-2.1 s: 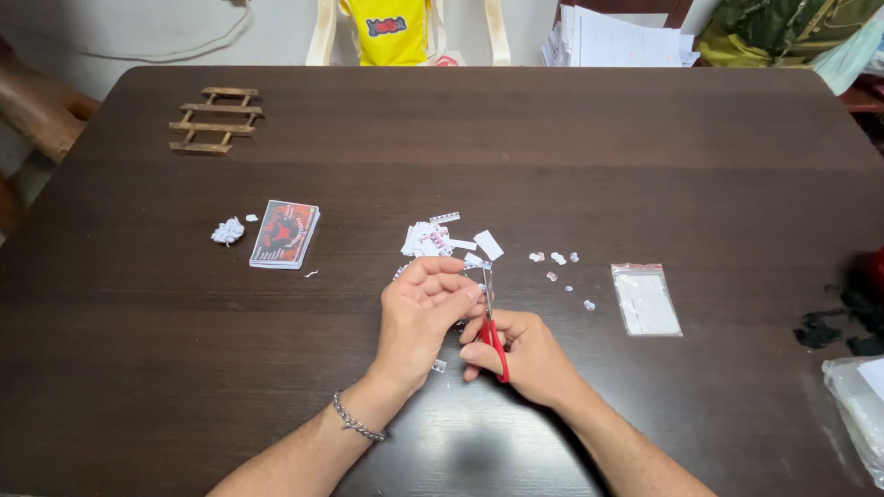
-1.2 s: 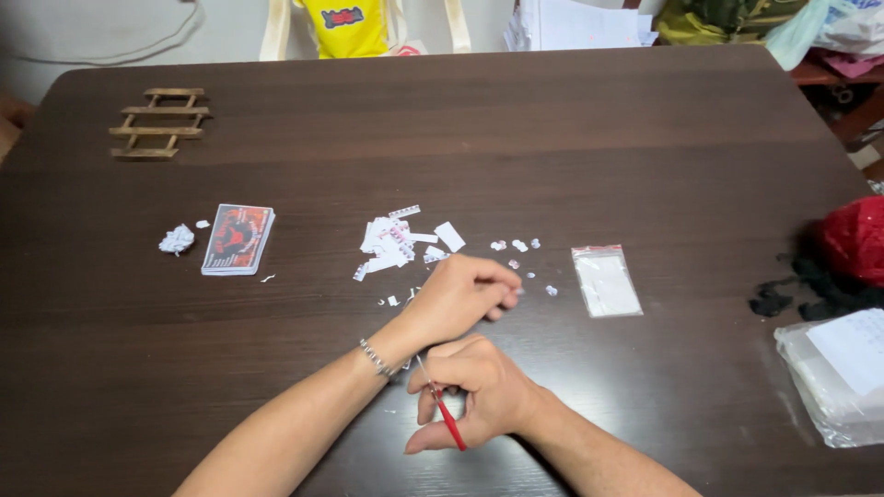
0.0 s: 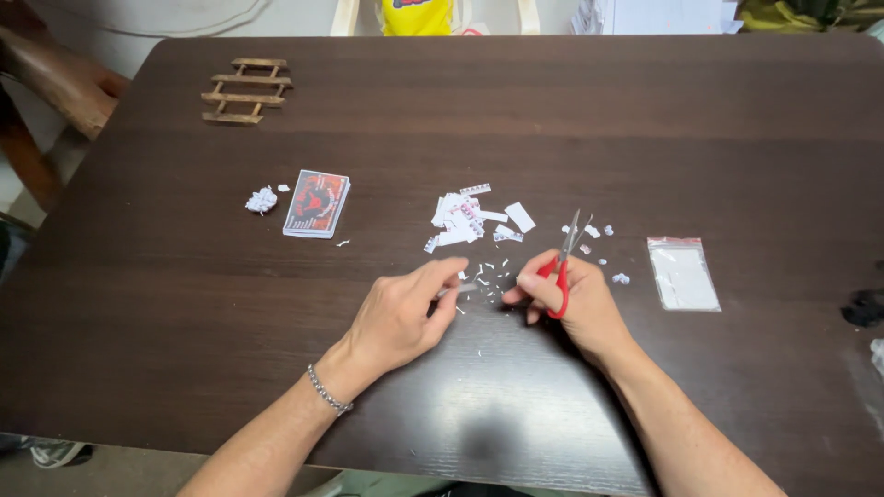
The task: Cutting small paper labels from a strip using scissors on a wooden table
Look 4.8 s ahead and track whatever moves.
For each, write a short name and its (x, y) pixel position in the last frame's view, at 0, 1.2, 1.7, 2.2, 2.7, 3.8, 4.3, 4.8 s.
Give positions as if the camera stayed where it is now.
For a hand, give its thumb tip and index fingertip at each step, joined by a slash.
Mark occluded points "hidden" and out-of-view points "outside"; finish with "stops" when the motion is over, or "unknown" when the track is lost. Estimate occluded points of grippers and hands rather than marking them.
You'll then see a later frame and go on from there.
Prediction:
red-handled scissors: (564, 258) (609, 233) (570, 249) (560, 262) (514, 294) (507, 296) (510, 299) (504, 305)
printed paper label strip: (463, 289) (480, 318) stops
small printed paper label: (503, 231) (528, 225) (505, 254) (508, 286) (492, 248) (505, 268) (503, 268) (503, 279)
left hand: (455, 291)/(469, 270) (506, 225)/(531, 206) (493, 258)/(503, 225) (492, 277)/(496, 251) (474, 245)/(480, 250) (491, 266)/(494, 280) (488, 264)/(496, 272) (488, 272)/(489, 280)
right hand: (516, 276)/(518, 277) (559, 236)/(572, 235) (525, 263)/(545, 237) (516, 285)/(529, 257) (483, 327)/(490, 312) (478, 324)/(486, 325) (490, 335)/(491, 332) (478, 338)/(491, 336)

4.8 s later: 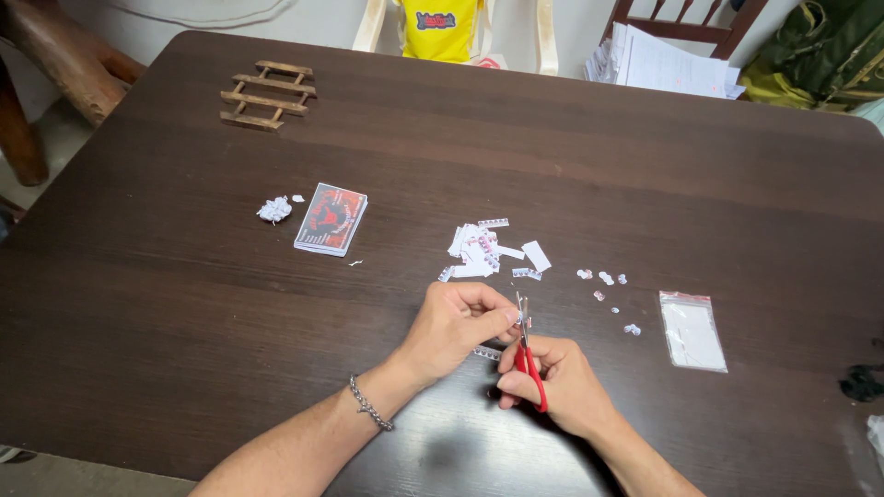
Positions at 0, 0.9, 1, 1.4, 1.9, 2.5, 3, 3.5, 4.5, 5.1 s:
right hand: (495, 379)/(507, 378) (498, 371)/(520, 387) (499, 370)/(520, 384) (496, 371)/(521, 388) (491, 378)/(518, 394) (489, 377)/(527, 393) (492, 374)/(519, 391) stops

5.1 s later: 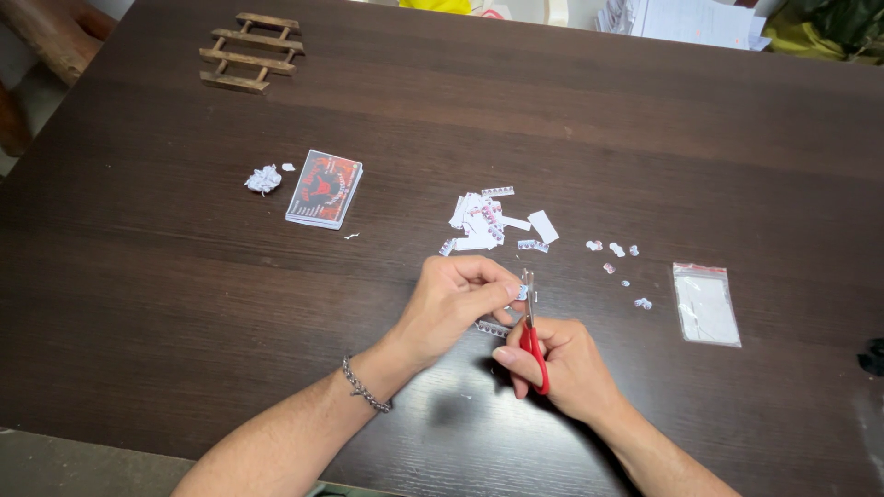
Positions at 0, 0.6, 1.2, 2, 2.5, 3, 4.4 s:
red-handled scissors: (530, 329) (529, 329) (553, 316) (528, 329) (530, 329) (531, 329) (538, 327)
left hand: (515, 289)/(518, 297) (513, 286)/(516, 294) (511, 279)/(509, 279) (511, 298)/(508, 260) (511, 298)/(506, 267) (510, 301)/(506, 270) (516, 301)/(518, 293)
right hand: (496, 349)/(521, 373) (494, 352)/(522, 375) (533, 354)/(536, 364) (498, 363)/(508, 362) (502, 361)/(522, 369) (501, 363)/(520, 368) (507, 364)/(513, 355)

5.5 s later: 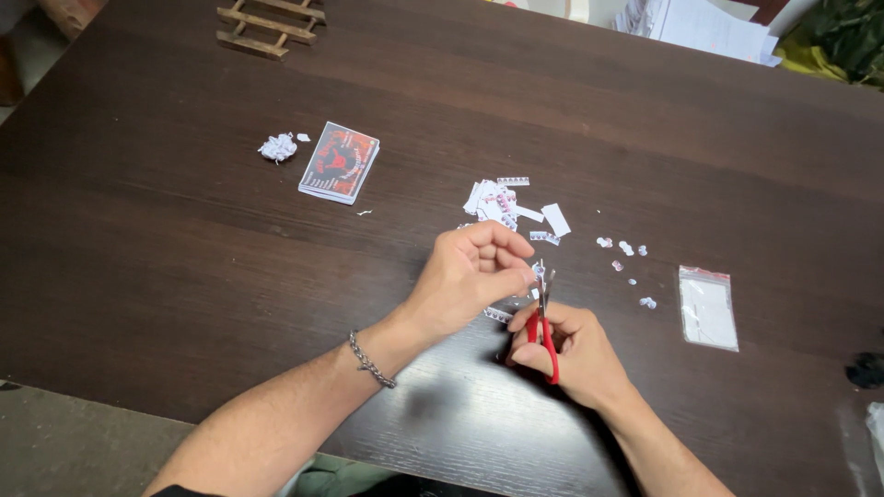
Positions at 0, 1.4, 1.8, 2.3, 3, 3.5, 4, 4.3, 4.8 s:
right hand: (508, 356)/(510, 325) (503, 341)/(516, 347) (502, 343)/(515, 349) (506, 337)/(516, 346) (503, 337)/(512, 346) (506, 334)/(517, 347) (511, 352)/(513, 333) (509, 346)/(512, 330) (513, 337)/(518, 341)

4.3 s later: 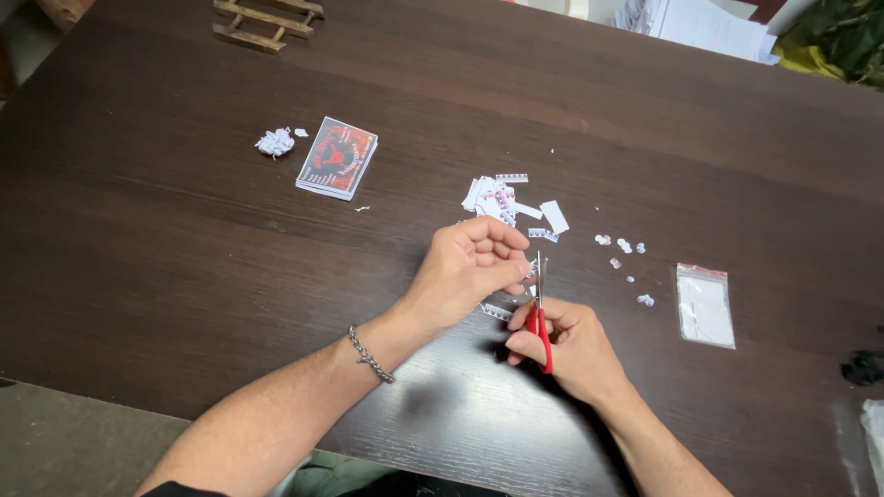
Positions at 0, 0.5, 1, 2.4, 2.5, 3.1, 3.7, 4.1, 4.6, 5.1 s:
red-handled scissors: (537, 309) (538, 306) (538, 307) (539, 307) (550, 303) (592, 281) (594, 280) (595, 280) (541, 309) (543, 302)
small printed paper label: (532, 271) (532, 274) (533, 275) (530, 270) (530, 268) (539, 296) (539, 291) (542, 289) (537, 278) (542, 278)
left hand: (521, 269)/(524, 245) (530, 271)/(526, 257) (530, 271)/(526, 257) (521, 268)/(522, 243) (520, 266)/(519, 240) (530, 290)/(534, 256) (530, 296)/(533, 261) (531, 291)/(541, 287) (532, 274)/(536, 271) (537, 275)/(540, 284)
right hand: (507, 342)/(510, 327) (512, 334)/(516, 338) (509, 334)/(516, 341) (502, 333)/(515, 343) (512, 329)/(522, 335) (543, 302)/(557, 272) (545, 298)/(561, 268) (548, 295)/(556, 273) (511, 343)/(511, 324) (512, 327)/(517, 336)

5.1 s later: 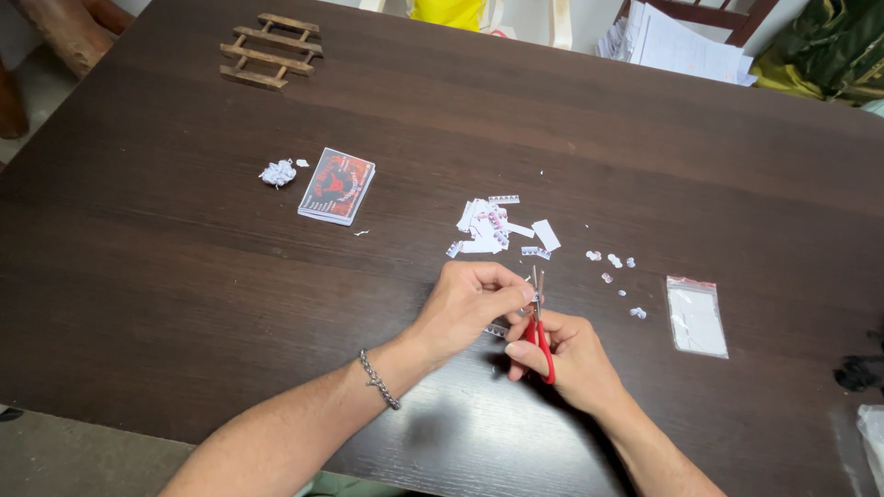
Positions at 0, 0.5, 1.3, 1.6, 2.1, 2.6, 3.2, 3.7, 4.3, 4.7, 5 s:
red-handled scissors: (537, 320) (537, 319) (588, 295) (599, 293) (559, 373) (556, 400) (742, 293) (631, 276) (640, 277) (676, 272) (664, 272)
printed paper label strip: (496, 330) (496, 330) (496, 330) (496, 330) (496, 330) (496, 330) (496, 330) (535, 303) (581, 270) (616, 258) (601, 262)
small printed paper label: (535, 297) (538, 296) (538, 305) (545, 299) (589, 281) (631, 263) hidden hidden hidden hidden hidden
left hand: (529, 294)/(533, 303) (532, 293)/(533, 301) (527, 307)/(534, 302) (520, 279)/(532, 275) (507, 262)/(513, 251) (622, 269)/(633, 258) (516, 285)/(521, 269) (495, 307)/(518, 285) (500, 264)/(512, 245) (544, 304)/(578, 283) (532, 304)/(560, 278)
right hand: (509, 345)/(514, 354) (507, 343)/(521, 362) (542, 312)/(557, 285) (553, 304)/(567, 283) (516, 377)/(528, 344) (521, 412)/(546, 378) (714, 281)/(682, 272) (593, 278)/(587, 279) (587, 286)/(601, 273) (620, 272)/(639, 262) (607, 277)/(625, 264)

